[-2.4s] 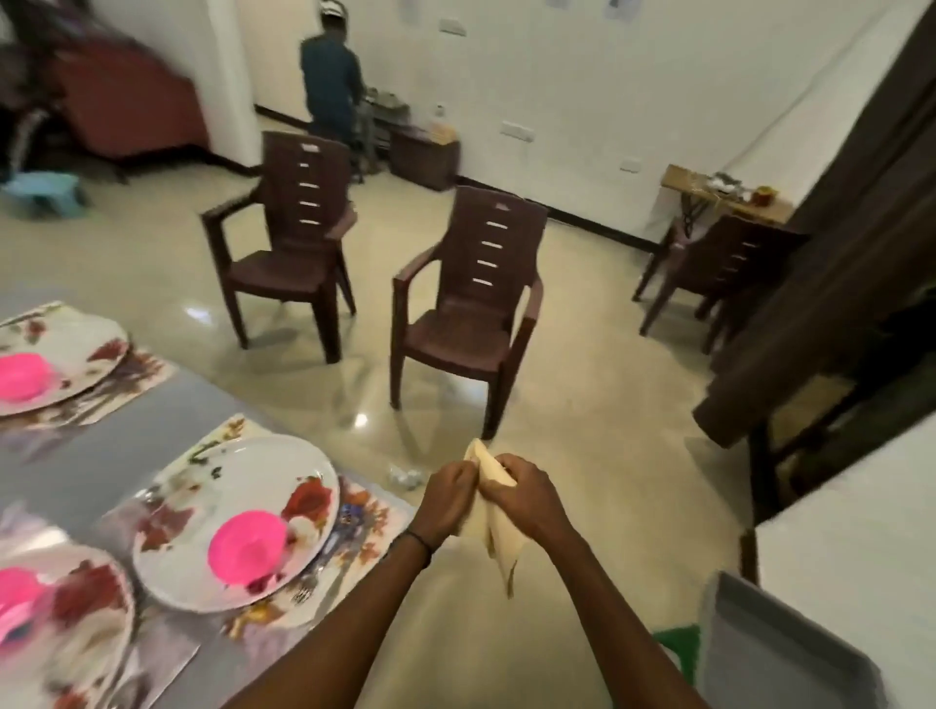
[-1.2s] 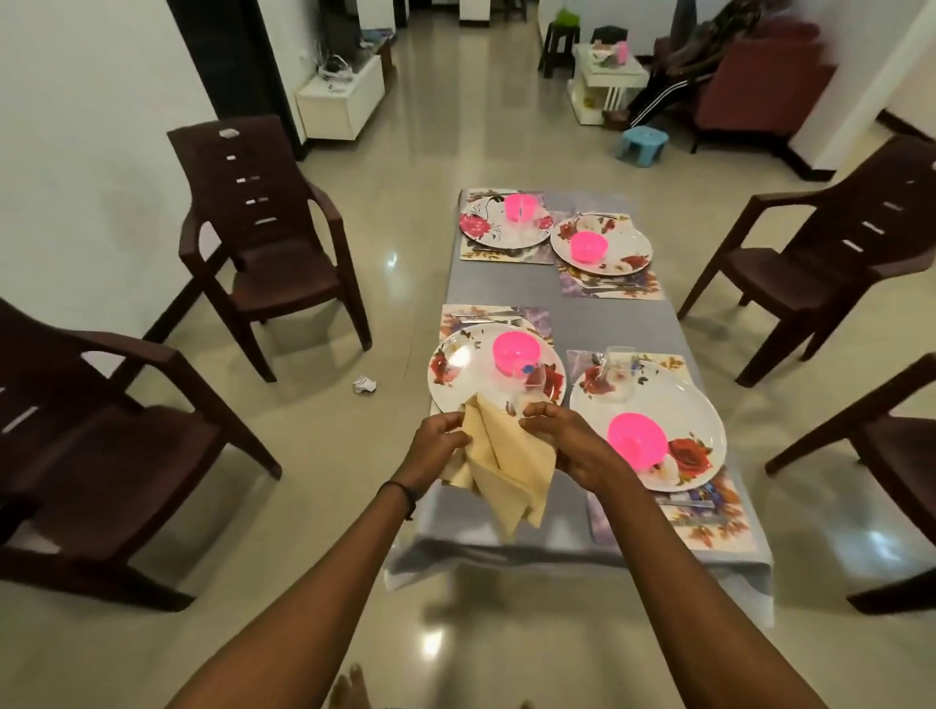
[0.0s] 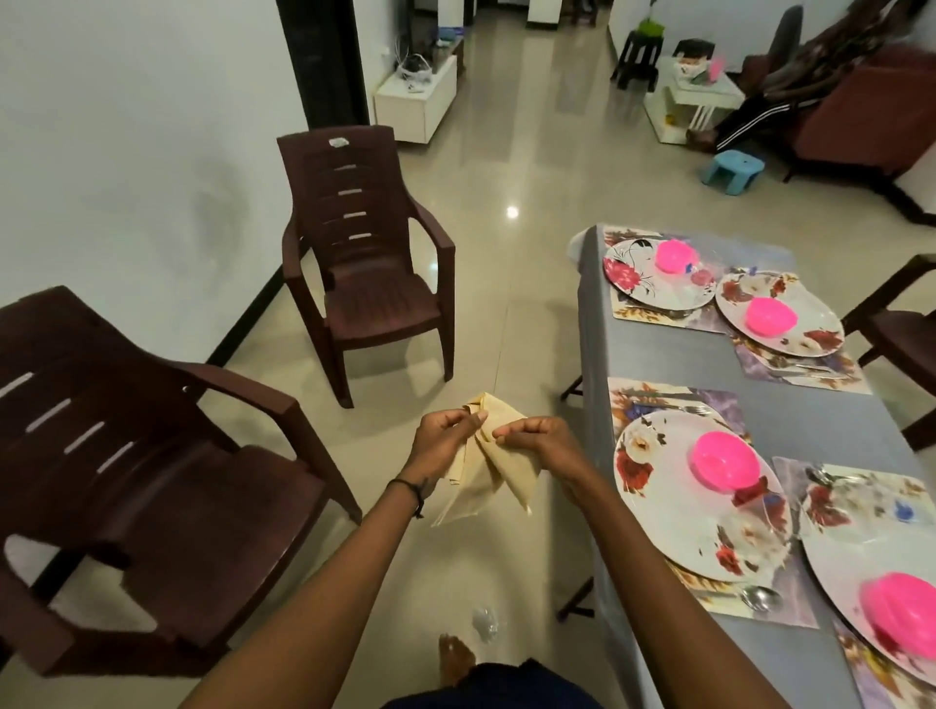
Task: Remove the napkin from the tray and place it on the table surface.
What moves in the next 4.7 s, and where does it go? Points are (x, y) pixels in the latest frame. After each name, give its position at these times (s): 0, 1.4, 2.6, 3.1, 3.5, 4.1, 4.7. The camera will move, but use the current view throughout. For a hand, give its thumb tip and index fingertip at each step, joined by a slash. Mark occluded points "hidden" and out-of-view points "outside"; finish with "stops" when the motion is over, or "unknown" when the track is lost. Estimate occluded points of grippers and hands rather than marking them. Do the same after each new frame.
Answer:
yellow napkin: (487, 459) (521, 396) (559, 455) (592, 479) (614, 489) (617, 451) (638, 468)
left hand: (487, 414)/(480, 437) (548, 371)/(534, 377) (614, 448)/(612, 444) (625, 456)/(625, 456) (633, 444)/(621, 448) (649, 433)/(644, 433) (663, 435)/(666, 449)
right hand: (500, 443)/(497, 439) (556, 386)/(568, 389) (606, 462)/(620, 456) (643, 485)/(643, 486) (694, 505)/(698, 510) (692, 469)/(684, 471) (680, 505)/(670, 511)

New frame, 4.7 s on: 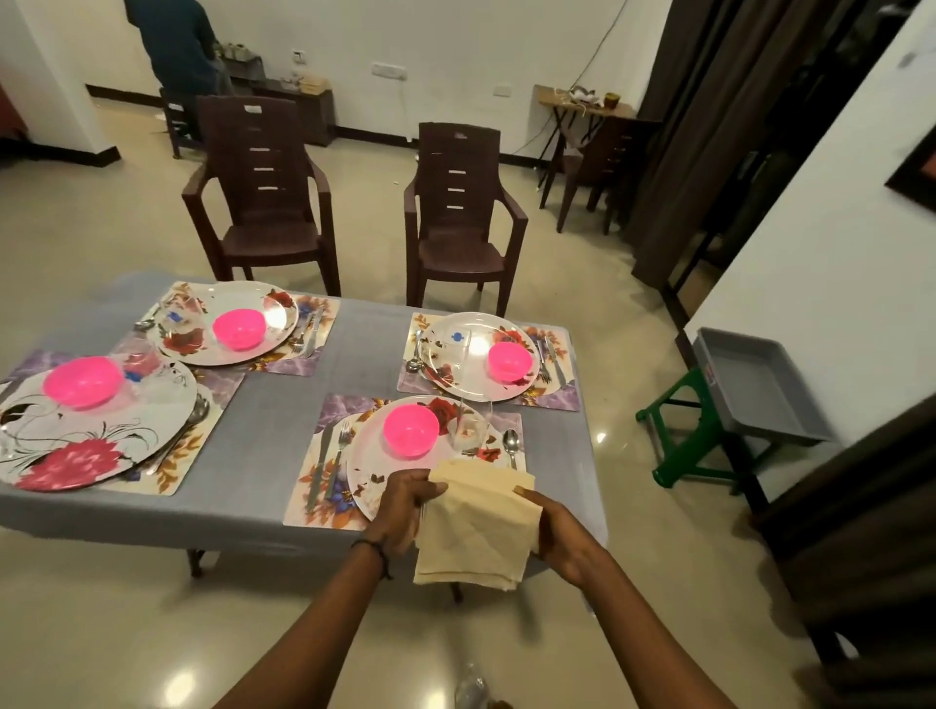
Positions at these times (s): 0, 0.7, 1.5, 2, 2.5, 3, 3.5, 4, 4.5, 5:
yellow napkin: hidden hidden hidden hidden hidden hidden hidden hidden (207, 464) (236, 433)
yellow napkin: (474, 523) (513, 520) (508, 508) (504, 506) (499, 515) (463, 538) (253, 594) (107, 568) (98, 508) (121, 476)
left hand: (446, 490)/(453, 489) (501, 475)/(500, 480) (496, 480)/(491, 491) (490, 480)/(484, 497) (486, 489)/(485, 505) (444, 510)/(448, 518) (261, 539)/(264, 543) (107, 539)/(87, 571) (101, 474)/(53, 500) (111, 453)/(67, 464)
right hand: (518, 493)/(511, 501) (579, 481)/(580, 481) (568, 468)/(594, 447) (548, 489)/(573, 462) (538, 498)/(557, 465) (521, 482)/(517, 472) (290, 532)/(293, 527) (150, 514)/(148, 522) (231, 420)/(230, 425) (250, 418)/(253, 396)

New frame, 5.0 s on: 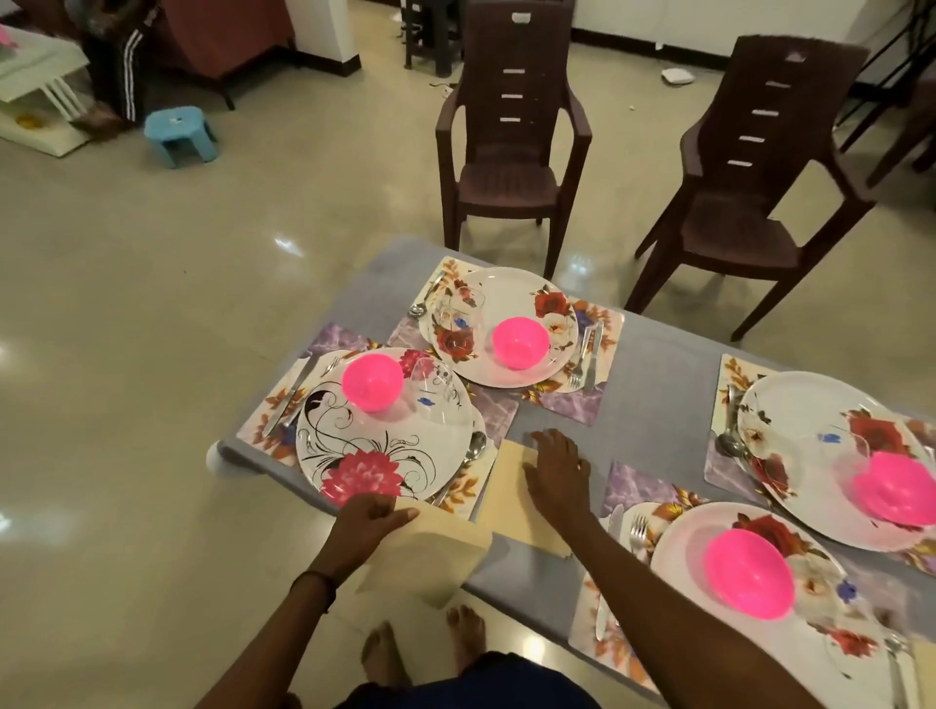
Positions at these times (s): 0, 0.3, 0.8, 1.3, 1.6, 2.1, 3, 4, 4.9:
yellow napkin: hidden hidden hidden hidden hidden hidden hidden (394, 188) (400, 273)
yellow napkin: (427, 553) (431, 538) (406, 525) (305, 486) (157, 449) (67, 368) (180, 195) (394, 152) (433, 165)
left hand: (414, 512)/(382, 527) (420, 495)/(387, 510) (395, 484)/(356, 499) (298, 456)/(262, 465) (177, 417)/(136, 435) (71, 331)/(36, 352) (190, 174)/(160, 175) (408, 135)/(408, 137) (456, 171)/(452, 154)
right hand: (530, 474)/(533, 443) (518, 491)/(539, 459) (504, 476)/(526, 447) (422, 438)/(421, 436) (196, 430)/(212, 409) (106, 334)/(113, 342) (221, 182)/(223, 185) (413, 181)/(413, 186) (379, 276)/(392, 288)

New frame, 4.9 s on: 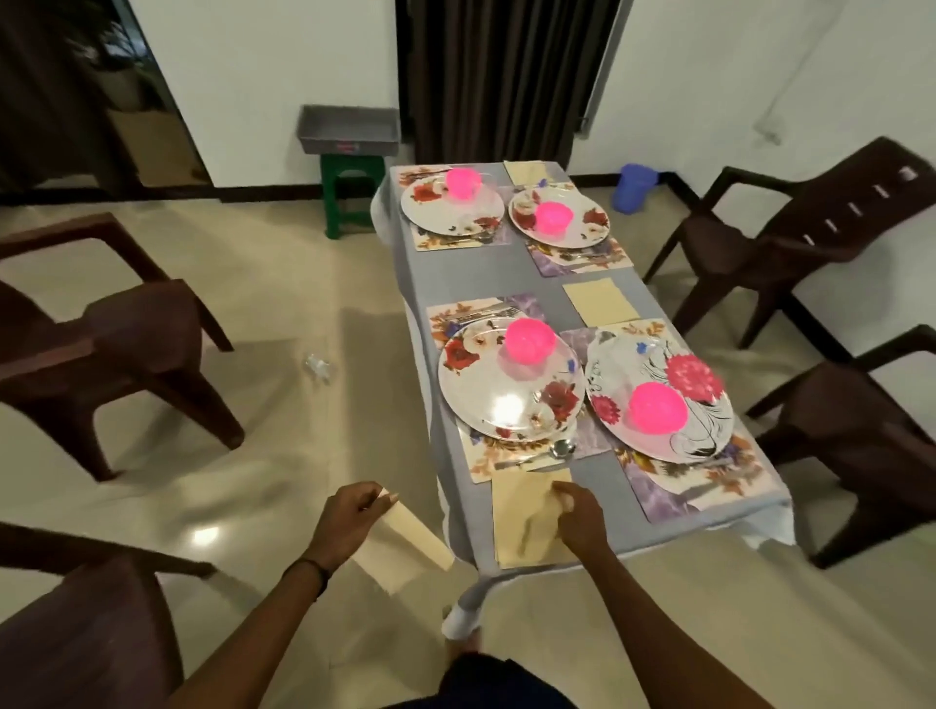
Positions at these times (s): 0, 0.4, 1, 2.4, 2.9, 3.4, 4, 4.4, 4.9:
yellow napkin: (531, 516) (534, 518) (547, 516) (538, 521) (552, 513) (556, 520) (553, 512) (544, 510) (544, 512)
yellow napkin: (401, 544) (440, 494) (447, 481) (456, 486) (458, 492) (453, 505) (448, 508) (454, 493) (449, 493)
left hand: (396, 496)/(374, 517) (435, 465)/(412, 484) (440, 454)/(416, 466) (456, 453)/(442, 465) (455, 458)/(436, 475) (455, 463)/(437, 474) (455, 460)/(437, 473) (450, 459)/(434, 471) (446, 458)/(428, 472)
right hand: (565, 522)/(559, 501) (540, 517)/(549, 500) (499, 529)/(514, 497) (584, 504)/(585, 510) (604, 490)/(601, 507) (611, 494)/(603, 510) (608, 490)/(601, 504) (600, 491)/(596, 503) (591, 499)/(595, 494)

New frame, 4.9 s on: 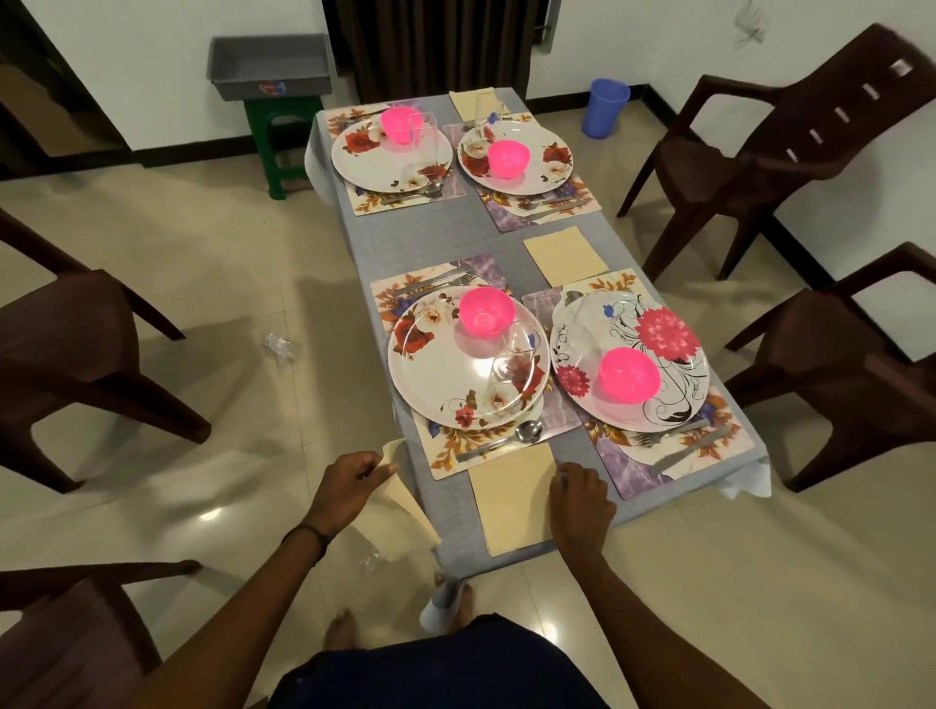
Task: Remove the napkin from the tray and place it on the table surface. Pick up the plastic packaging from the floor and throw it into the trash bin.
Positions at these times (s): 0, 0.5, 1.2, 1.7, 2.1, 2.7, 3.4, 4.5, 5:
yellow napkin: (401, 504) (326, 451) (198, 358) (258, 227) (313, 194) (386, 212) (417, 227) stops
left hand: (395, 465)/(374, 485) (318, 439)/(313, 441) (182, 330)/(177, 328) (243, 197)/(246, 202) (311, 158)/(311, 162) (374, 184)/(386, 174) (398, 204)/(404, 206) (393, 181)/(400, 184) (279, 123)/(287, 136)
right hand: (561, 482)/(565, 475) (328, 464)/(351, 441) (219, 330)/(232, 340) (293, 206)/(294, 221) (342, 192)/(345, 201) (407, 215)/(421, 230) (427, 239)/(456, 243) (406, 198)/(411, 193) (326, 151)/(326, 151)

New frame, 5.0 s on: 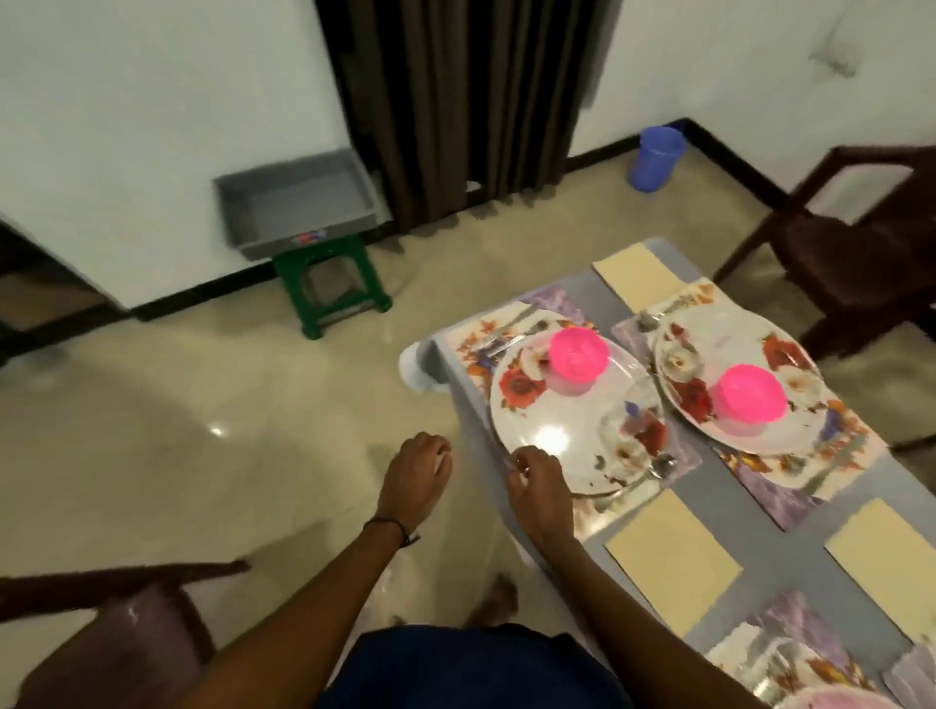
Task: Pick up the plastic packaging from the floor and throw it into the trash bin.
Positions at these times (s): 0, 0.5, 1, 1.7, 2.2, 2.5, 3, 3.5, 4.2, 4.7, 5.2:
clear plastic packaging: (369, 562) (369, 562) (369, 562) (369, 562) (348, 520) (314, 484) (307, 367) (387, 272) (425, 193) (508, 173) (612, 155)
left hand: (447, 453)/(448, 451) (269, 565)/(262, 550) (292, 612)/(288, 599) (346, 572)/(331, 557) (339, 563)/(321, 547) (300, 531)/(283, 512) (284, 394)/(291, 385) (380, 279)/(377, 257) (418, 195)/(433, 144) (489, 174)/(525, 139) (595, 147)/(642, 121)
right hand: (516, 469)/(511, 465) (367, 531)/(358, 520) (361, 573)/(356, 546) (368, 587)/(356, 565) (354, 551)/(341, 533) (308, 522)/(296, 488) (276, 384)/(291, 358) (375, 262)/(404, 254) (419, 179)/(420, 175) (508, 152)/(515, 158) (622, 143)/(621, 150)

